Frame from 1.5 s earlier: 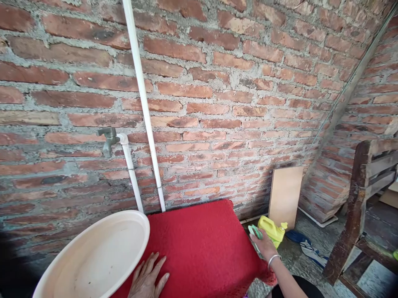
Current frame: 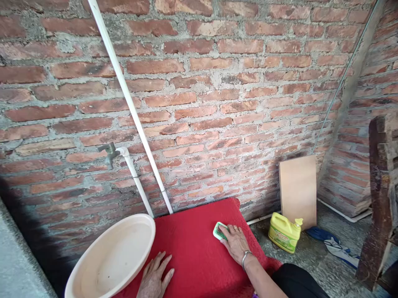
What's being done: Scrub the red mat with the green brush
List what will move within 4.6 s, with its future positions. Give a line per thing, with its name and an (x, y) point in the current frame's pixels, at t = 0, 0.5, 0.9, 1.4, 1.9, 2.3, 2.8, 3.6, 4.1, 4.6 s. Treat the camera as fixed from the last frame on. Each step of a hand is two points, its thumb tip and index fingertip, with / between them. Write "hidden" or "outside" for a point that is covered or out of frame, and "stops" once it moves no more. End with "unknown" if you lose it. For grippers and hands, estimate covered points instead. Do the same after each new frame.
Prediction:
green and white scrub brush: (221, 232) (245, 220) (242, 222) (202, 253) (236, 239) (259, 229) (187, 272) (213, 262) (173, 284) (170, 281)
left hand: (168, 269)/(170, 256) (168, 269)/(170, 257) (168, 270)/(170, 257) (168, 269)/(170, 256) (169, 269)/(171, 257) (170, 268)/(173, 256) (172, 268)/(173, 256) (170, 269)/(173, 257) (157, 263)/(165, 256) (155, 264)/(161, 255)
right hand: (225, 237)/(220, 225) (244, 221)/(247, 216) (242, 223)/(245, 217) (207, 255)/(203, 243) unknown

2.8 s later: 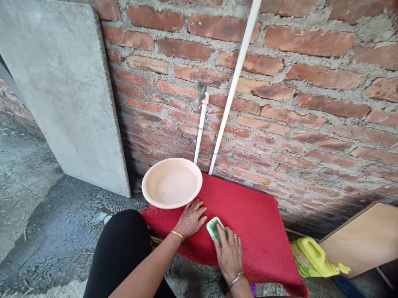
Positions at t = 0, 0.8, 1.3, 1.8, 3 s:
green and white scrub brush: (216, 229) (240, 238) (204, 229) (202, 225) (259, 223)
left hand: (204, 217)/(207, 209) (203, 218)/(206, 210) (197, 207)/(201, 205) (194, 206)/(199, 203) (186, 213)/(193, 208)
right hand: (216, 238)/(218, 225) (238, 243)/(244, 234) (205, 236)/(208, 224) (203, 233)/(205, 221) (258, 226)/(264, 221)

